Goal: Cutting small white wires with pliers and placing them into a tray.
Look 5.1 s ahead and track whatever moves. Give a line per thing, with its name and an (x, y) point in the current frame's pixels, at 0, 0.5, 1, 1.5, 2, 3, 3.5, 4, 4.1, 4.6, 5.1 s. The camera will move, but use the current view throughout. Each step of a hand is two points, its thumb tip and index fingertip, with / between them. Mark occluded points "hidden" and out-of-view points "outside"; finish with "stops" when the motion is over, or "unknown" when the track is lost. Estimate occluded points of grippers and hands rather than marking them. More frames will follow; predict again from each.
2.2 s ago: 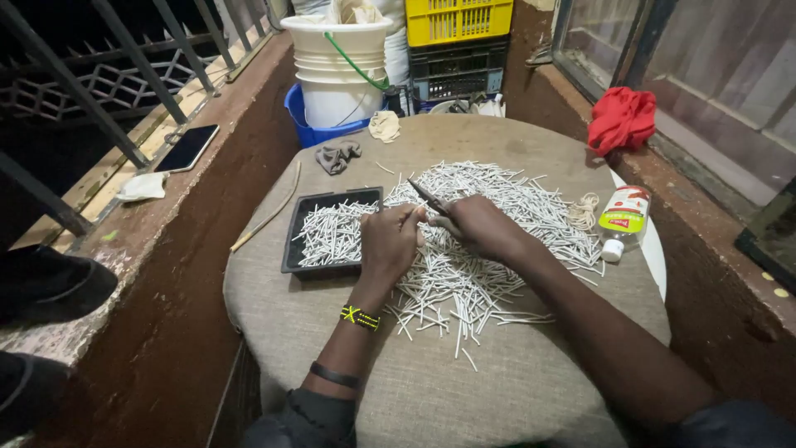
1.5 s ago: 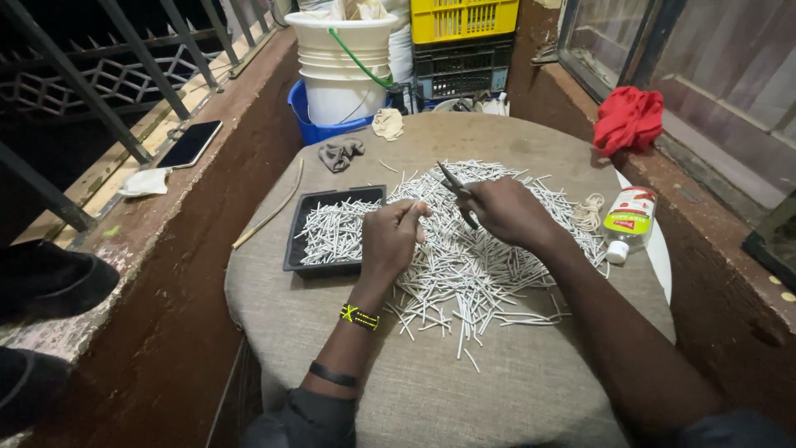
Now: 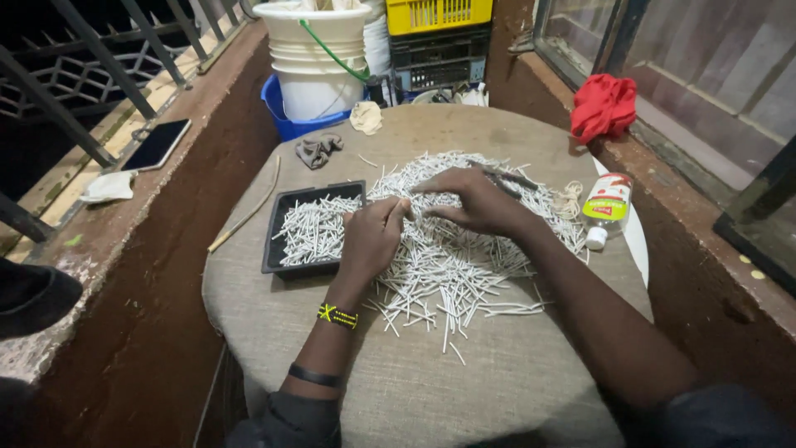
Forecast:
left hand: (403, 199)/(411, 222) (375, 197)/(372, 224) (420, 216)/(406, 196) (343, 195)/(337, 197) (379, 210)/(389, 207) (403, 225)/(407, 210) (330, 207)/(332, 198) (386, 237)/(401, 212) (394, 236)/(406, 214) (420, 231)/(415, 204) (346, 192)/(349, 190)
right hand: (425, 214)/(414, 191) (403, 207)/(405, 224) (412, 195)/(409, 182) (420, 211)/(418, 209) (406, 201)/(401, 197) (418, 220)/(411, 195) (426, 199)/(421, 185) (418, 251)/(414, 237) (421, 238)/(415, 238) (423, 213)/(414, 205) (423, 193)/(416, 180)

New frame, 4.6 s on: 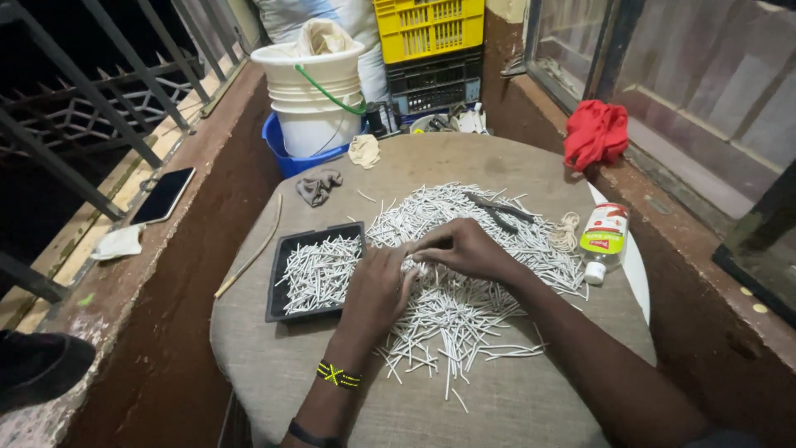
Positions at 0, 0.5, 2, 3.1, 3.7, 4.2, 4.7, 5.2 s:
left hand: (417, 274)/(411, 248) (343, 241)/(347, 238) (397, 256)/(397, 245) (420, 284)/(416, 251) (394, 260)/(394, 242) (358, 244)/(368, 231) (356, 260)/(371, 245) (354, 255)/(375, 255)
right hand: (417, 260)/(408, 252) (416, 239)/(410, 227) (412, 256)/(410, 232) (418, 277)/(411, 269) (407, 265)/(396, 240) (386, 240)/(383, 220) (376, 324)/(370, 273) (368, 375)/(368, 368)

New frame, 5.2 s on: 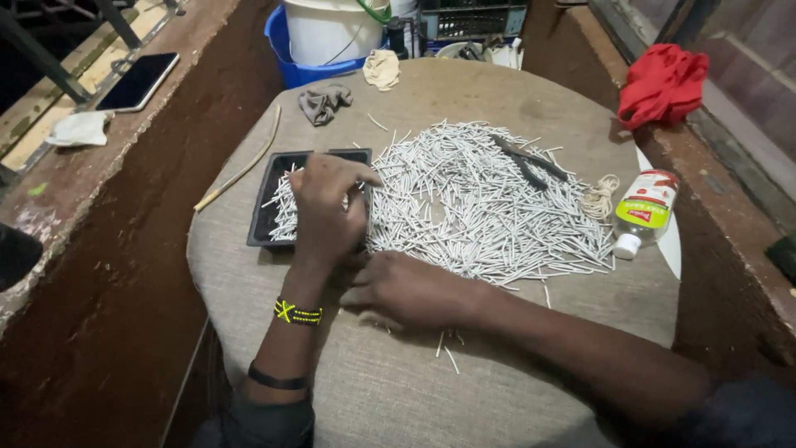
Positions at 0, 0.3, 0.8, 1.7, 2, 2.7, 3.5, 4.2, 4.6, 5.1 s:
small bunch of white wires: hidden hidden hidden (435, 156) (374, 148) hidden hidden hidden hidden hidden
left hand: (355, 185)/(380, 189) (399, 203)/(420, 197) (410, 177)/(423, 165) (413, 178)/(407, 166) (377, 158)/(375, 153) (332, 172)/(318, 158) (380, 165)/(386, 160) (264, 149)/(273, 145) (297, 170)/(299, 166) (410, 187)/(409, 153)
right hand: (352, 322)/(354, 314) (422, 235)/(418, 230) (447, 278)/(416, 226) (436, 172)/(432, 150) (435, 172)/(427, 159) (435, 174)/(425, 160) (430, 148)/(425, 147) (402, 250)/(396, 208) (416, 265)/(405, 207) (438, 171)/(431, 161)

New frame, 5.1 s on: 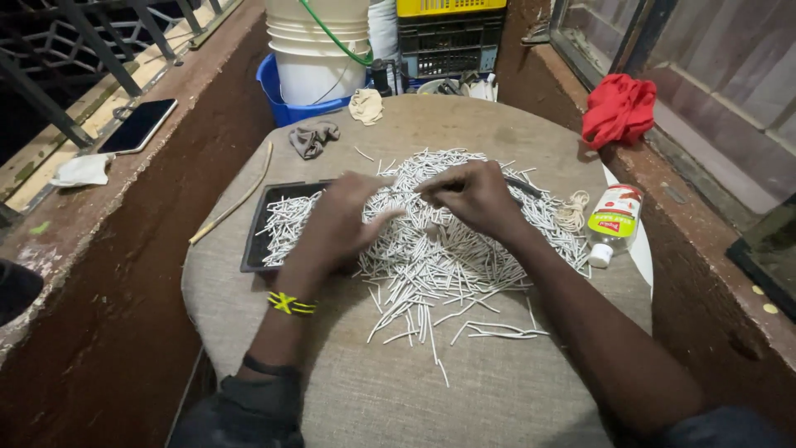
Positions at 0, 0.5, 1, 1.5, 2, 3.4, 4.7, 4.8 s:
left hand: (399, 213)/(396, 182) (330, 195)/(342, 193) (273, 197)/(288, 191) (379, 208)/(380, 183) (420, 224)/(416, 195) (407, 223)/(406, 196) (408, 240)/(411, 208) (416, 255)/(416, 210)
right hand: (424, 197)/(416, 188) (420, 196)/(413, 177) (412, 229)/(404, 213) (408, 222)/(402, 209) (411, 199)/(418, 173) (403, 222)/(390, 200) (423, 260)/(419, 254) (425, 245)/(420, 243)

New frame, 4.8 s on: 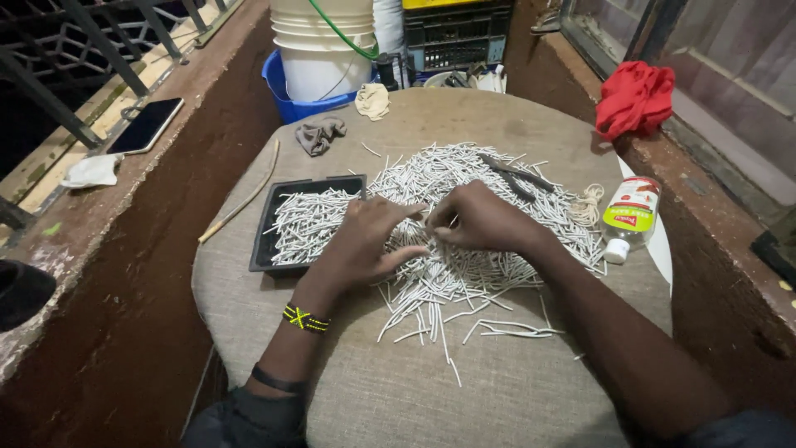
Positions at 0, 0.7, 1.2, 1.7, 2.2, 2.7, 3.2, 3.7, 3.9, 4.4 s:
short white wire: hidden hidden hidden (424, 211) (379, 183) hidden hidden hidden hidden hidden
left hand: (424, 253)/(424, 207) (361, 192)/(361, 194) (348, 190)/(343, 193) (419, 232)/(417, 199) (387, 192)/(386, 191) (331, 189)/(325, 184) (419, 222)/(419, 211) (337, 185)/(344, 185) (351, 184)/(335, 178) (423, 262)/(424, 211)
right hand: (434, 242)/(429, 241) (429, 200)/(423, 153) (413, 283)/(400, 250) (419, 222)/(416, 212) (427, 188)/(423, 170) (435, 204)/(426, 192) (405, 224)/(394, 213) (433, 218)/(421, 201) (411, 300)/(394, 229) (426, 247)/(421, 240)

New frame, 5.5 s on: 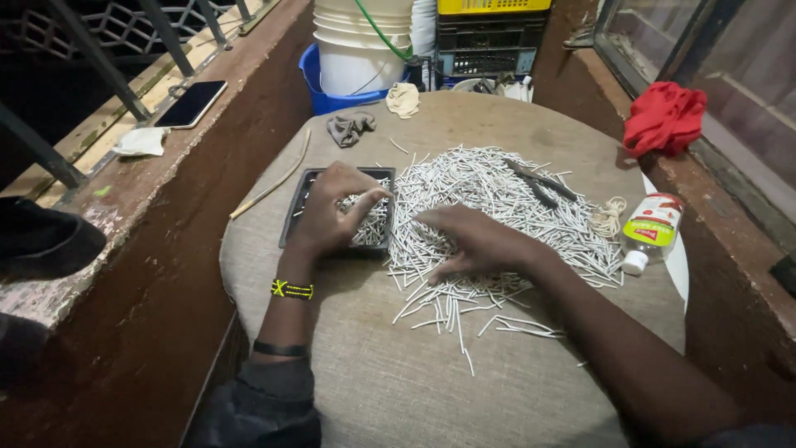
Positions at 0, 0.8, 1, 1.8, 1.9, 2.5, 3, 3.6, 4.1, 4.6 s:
short white wire: hidden hidden hidden hidden hidden hidden hidden hidden (437, 211) (438, 192)
left hand: (388, 196)/(388, 195) (433, 217)/(439, 205) (428, 206)/(435, 197) (369, 180)/(346, 195) (394, 186)/(380, 196) (467, 197)/(470, 176) (371, 199)/(375, 191) (398, 175)/(388, 193) (451, 246)/(460, 203) (431, 204)/(447, 159)
right hand: (429, 285)/(412, 221) (445, 202)/(436, 195) (439, 200)/(433, 189) (432, 284)/(416, 243) (429, 279)/(422, 263) (462, 193)/(455, 179) (437, 232)/(420, 219) (409, 264)/(404, 225) (444, 223)/(436, 206) (451, 194)/(446, 179)

